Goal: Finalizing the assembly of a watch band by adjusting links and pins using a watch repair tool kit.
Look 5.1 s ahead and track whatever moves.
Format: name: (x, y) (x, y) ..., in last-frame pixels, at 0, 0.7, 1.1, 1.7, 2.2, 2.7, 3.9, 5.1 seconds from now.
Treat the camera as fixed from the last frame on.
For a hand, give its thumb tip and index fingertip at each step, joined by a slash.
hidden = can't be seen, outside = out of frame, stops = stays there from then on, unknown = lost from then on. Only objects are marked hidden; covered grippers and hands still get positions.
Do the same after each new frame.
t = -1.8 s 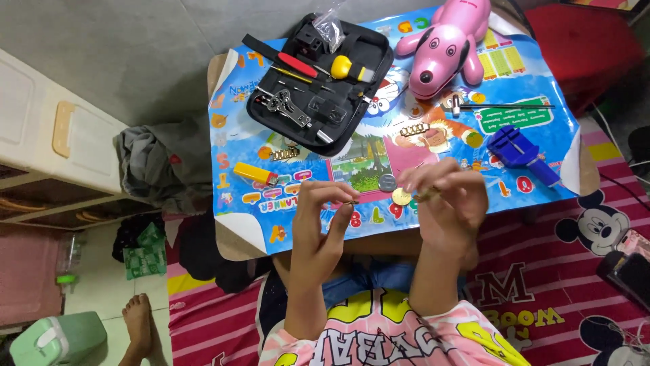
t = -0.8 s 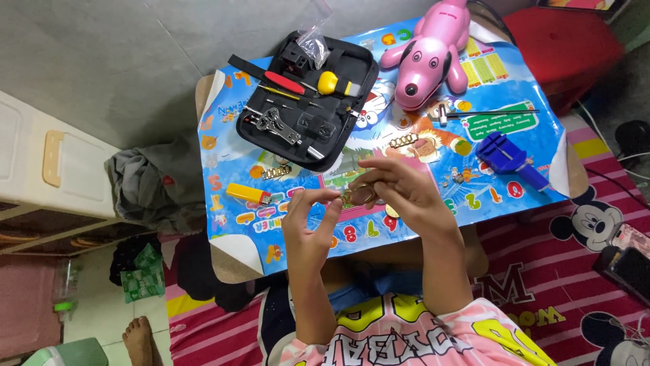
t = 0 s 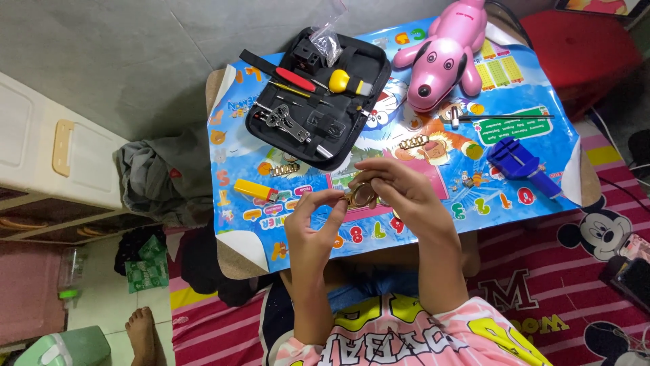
gold watch case with link band: (362, 193) (370, 186) (373, 189) (386, 215) (361, 223) (359, 222) (346, 212) (339, 209)
thin metal pin punch: hidden hidden hidden (423, 182) (423, 182) (412, 185) hidden (408, 162)
left hand: (347, 202)/(344, 192) (361, 196)/(350, 180) (371, 202)/(358, 183) (379, 225)/(373, 215) (357, 234)/(353, 230) (351, 236)/(335, 238) (339, 227)/(318, 230) (335, 222)/(313, 228)
right hand: (374, 183)/(356, 164) (383, 179)/(368, 160) (386, 180)/(370, 162) (398, 203)/(383, 186) (429, 187)/(422, 170) (413, 181)/(407, 174) (497, 178)/(499, 166) (458, 146)/(462, 150)

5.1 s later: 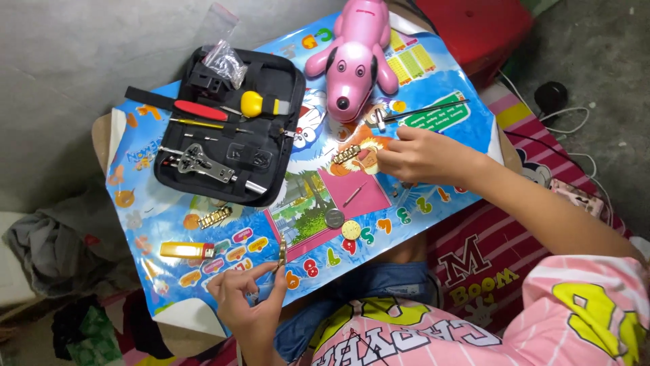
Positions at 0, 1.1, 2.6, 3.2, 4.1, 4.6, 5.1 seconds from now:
gold watch case with link band: (281, 255) (278, 265) (290, 293) (286, 279) (279, 276) (275, 285) (276, 290)
left hand: (280, 269)/(257, 288) (280, 285)/(252, 312) (293, 289)/(256, 304) (284, 289)/(241, 306) (252, 284)/(250, 274) (247, 314)/(254, 320) (266, 298)/(263, 299)
right hand: (386, 157)/(390, 160) (283, 288)/(282, 293) (282, 294)/(286, 284) (286, 294)/(282, 285) (278, 286)/(266, 276) (275, 296)/(260, 284) (275, 301)/(264, 291)

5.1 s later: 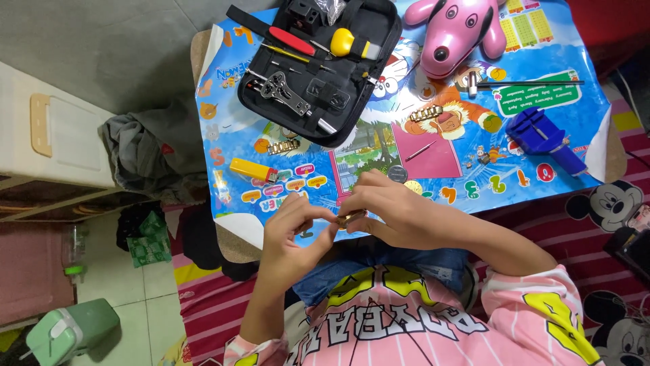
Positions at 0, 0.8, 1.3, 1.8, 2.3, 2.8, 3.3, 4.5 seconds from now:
left hand: (339, 221)/(337, 222) (347, 220)/(345, 216) (346, 217)/(345, 213) (349, 227)/(349, 215) (318, 212)/(334, 187) (305, 206)/(299, 193) (310, 208)/(308, 198) (333, 207)/(325, 202)
right hand: (346, 227)/(339, 214) (351, 226)/(341, 206) (350, 211)/(352, 210) (363, 212)/(352, 210) (364, 200)/(357, 206) (361, 202)/(356, 203) (338, 204)/(337, 205) (345, 199)/(346, 201)

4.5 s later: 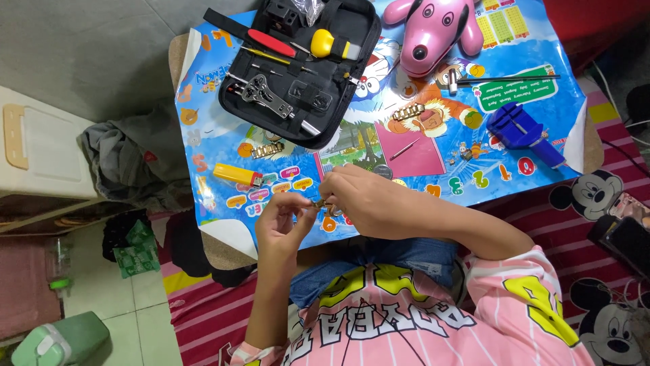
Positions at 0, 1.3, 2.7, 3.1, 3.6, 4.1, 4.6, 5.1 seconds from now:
gold watch case with link band: (327, 206) (331, 206) (328, 216) (336, 223) (340, 216) (337, 215) (344, 208) (341, 208)
left hand: (318, 208)/(309, 202) (324, 214)/(326, 206) (332, 223)/(327, 215) (338, 228)/(334, 219) (335, 224)/(333, 219) (332, 221)/(332, 211) (337, 216)/(337, 205) (333, 217)/(333, 215)
right hand: (329, 199)/(330, 201) (329, 203)/(334, 204) (323, 211)/(323, 219) (326, 216)/(323, 227) (334, 228)/(326, 212) (331, 228)/(327, 213) (337, 218)/(332, 211) (344, 217)/(334, 199)

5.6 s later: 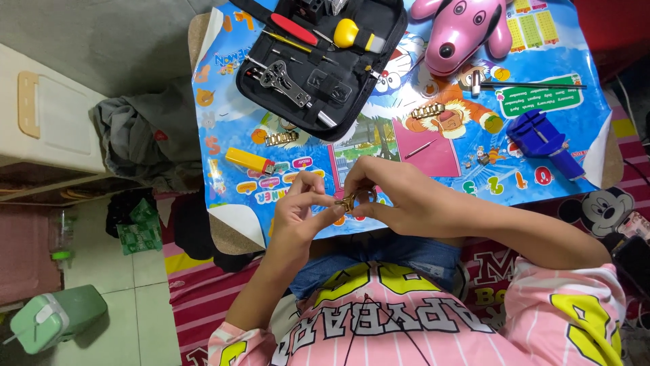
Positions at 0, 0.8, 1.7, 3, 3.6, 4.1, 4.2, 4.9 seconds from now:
small watchmaker's hammer: (519, 84) (519, 84) (519, 84) (519, 84) (519, 84) (519, 84) (517, 82) (431, 185)
left hand: (343, 209)/(342, 209) (344, 202)/(343, 201) (342, 194)/(341, 201) (345, 207)/(342, 201) (335, 211)/(334, 213) (345, 207)/(339, 197) (344, 207)/(339, 197) (335, 208)/(329, 204)
right hand: (353, 211)/(349, 192) (352, 202)/(346, 193) (356, 199)/(352, 185) (354, 203)/(352, 207) (368, 203)/(362, 188) (540, 84)/(540, 63) (530, 83)/(528, 67) (464, 200)/(444, 185)

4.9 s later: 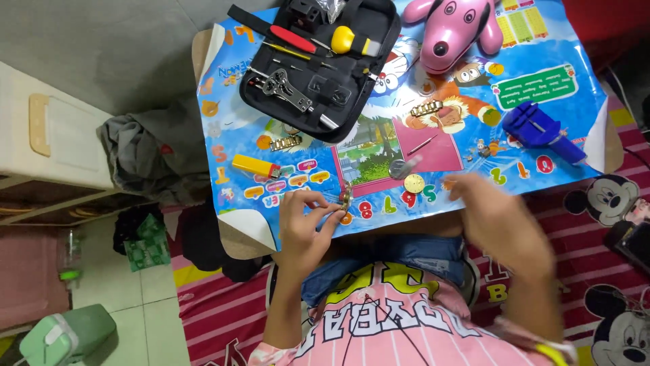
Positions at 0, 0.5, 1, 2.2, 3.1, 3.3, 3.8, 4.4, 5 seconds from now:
small watchmaker's hammer: (437, 181) (378, 218) (379, 220) (387, 222) (381, 221) (380, 221) (376, 221) (387, 217) (383, 219)
right hand: (470, 194)/(450, 180) (391, 227)/(379, 218) (395, 224)/(382, 218) (403, 223)/(388, 215) (402, 223)/(388, 214) (402, 222)/(387, 214) (403, 225)/(383, 215) (401, 225)/(391, 218) (393, 227)/(384, 218)

